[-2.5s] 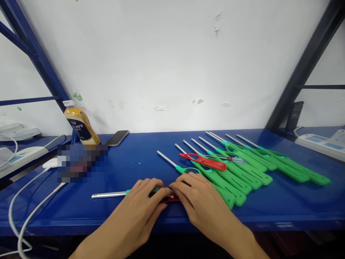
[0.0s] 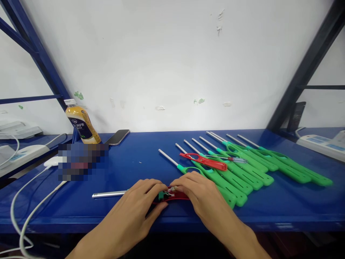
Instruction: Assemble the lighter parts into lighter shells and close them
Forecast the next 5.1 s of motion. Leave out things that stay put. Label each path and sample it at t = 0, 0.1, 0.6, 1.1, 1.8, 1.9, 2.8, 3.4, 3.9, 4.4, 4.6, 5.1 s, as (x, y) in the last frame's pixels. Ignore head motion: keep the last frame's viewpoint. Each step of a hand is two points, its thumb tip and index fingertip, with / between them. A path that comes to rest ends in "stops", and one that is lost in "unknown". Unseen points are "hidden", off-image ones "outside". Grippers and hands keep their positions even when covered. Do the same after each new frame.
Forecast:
green long-nozzle lighter: (197, 173) (197, 173) (197, 173) (197, 173) (201, 174) (203, 173) (206, 174) (209, 174) stops

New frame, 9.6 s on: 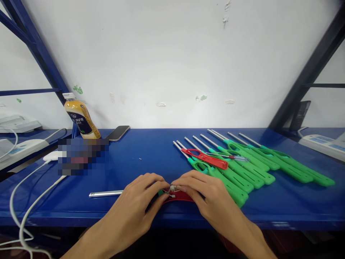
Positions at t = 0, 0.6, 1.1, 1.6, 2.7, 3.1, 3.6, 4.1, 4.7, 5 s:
left hand: (165, 193)/(174, 189) (165, 189)/(172, 192) (161, 184)/(168, 186) (162, 185)/(168, 190) (161, 185)/(166, 188) (162, 186)/(168, 192) (165, 203)/(171, 179) (166, 200)/(172, 191) (165, 200)/(172, 192) (165, 200)/(170, 184)
right hand: (183, 185)/(171, 189) (185, 183)/(172, 187) (182, 185)/(172, 180) (180, 188)/(172, 187) (185, 184)/(174, 187) (184, 186)/(173, 189) stops

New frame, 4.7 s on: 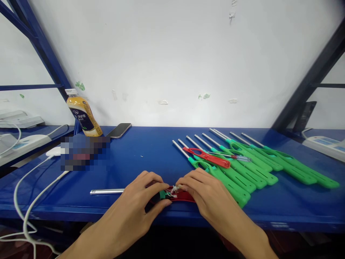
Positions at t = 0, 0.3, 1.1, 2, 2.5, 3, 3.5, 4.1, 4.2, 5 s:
left hand: (167, 198)/(174, 190) (167, 197)/(172, 182) (167, 200)/(168, 191) (168, 198)/(169, 191) (165, 197)/(169, 180) (165, 198)/(168, 178) (166, 197)/(168, 186) (167, 198)/(173, 193) (167, 199)/(174, 194) (167, 198)/(173, 197)

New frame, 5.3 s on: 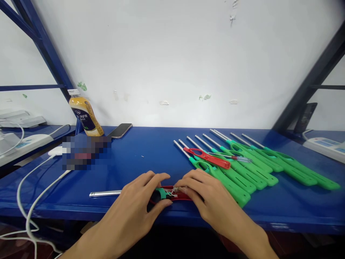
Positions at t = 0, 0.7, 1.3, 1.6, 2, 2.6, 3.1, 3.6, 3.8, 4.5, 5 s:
red lighter shell cover: (210, 158) (210, 158) (209, 158) (211, 158) (208, 155) (179, 186) (173, 190) (172, 193) (172, 193) (172, 193) (172, 190)
left hand: (166, 197)/(171, 178) (166, 197)/(170, 174) (164, 196)/(172, 183) (148, 182)/(160, 176) (144, 176)/(154, 172) (121, 188)/(150, 174) (138, 189)/(146, 192) (137, 193)/(146, 193) (138, 193)/(147, 193) (133, 191)/(142, 201) (137, 193)/(154, 186)
right hand: (184, 186)/(174, 190) (209, 168)/(202, 163) (217, 162)/(213, 161) (228, 156)/(222, 153) (222, 158)/(219, 158) (203, 177)/(196, 175) (184, 194)/(179, 181) (181, 195)/(175, 184) (181, 195)/(174, 184) (181, 195)/(174, 183) (178, 194)/(175, 184)

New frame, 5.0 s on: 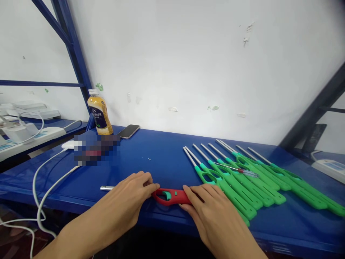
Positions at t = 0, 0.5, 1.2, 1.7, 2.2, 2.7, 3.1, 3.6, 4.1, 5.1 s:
red lighter body with metal nozzle: (164, 198) (165, 191) (164, 190) (165, 190) (167, 191) (166, 188) (166, 196) (161, 190) (160, 188) (158, 188)
red lighter shell cover: (177, 196) (175, 192) (179, 192) (180, 194) (185, 195) (185, 194) (180, 200) (172, 197) (168, 191) (173, 192)
left hand: (142, 195)/(159, 189) (152, 184)/(160, 192) (142, 186)/(160, 183) (137, 184)/(162, 183) (150, 184)/(165, 184) (148, 180)/(163, 175) (158, 194)/(161, 195) (151, 182)/(158, 188) (154, 186)/(161, 179) (149, 154)/(150, 158)
right hand: (185, 200)/(181, 190) (180, 199)/(179, 192) (193, 200)/(188, 195) (194, 202)/(189, 192) (196, 199)/(190, 187) (193, 199)/(189, 188) (189, 204)/(186, 195) (185, 203)/(172, 190) (187, 200)/(167, 189) unknown

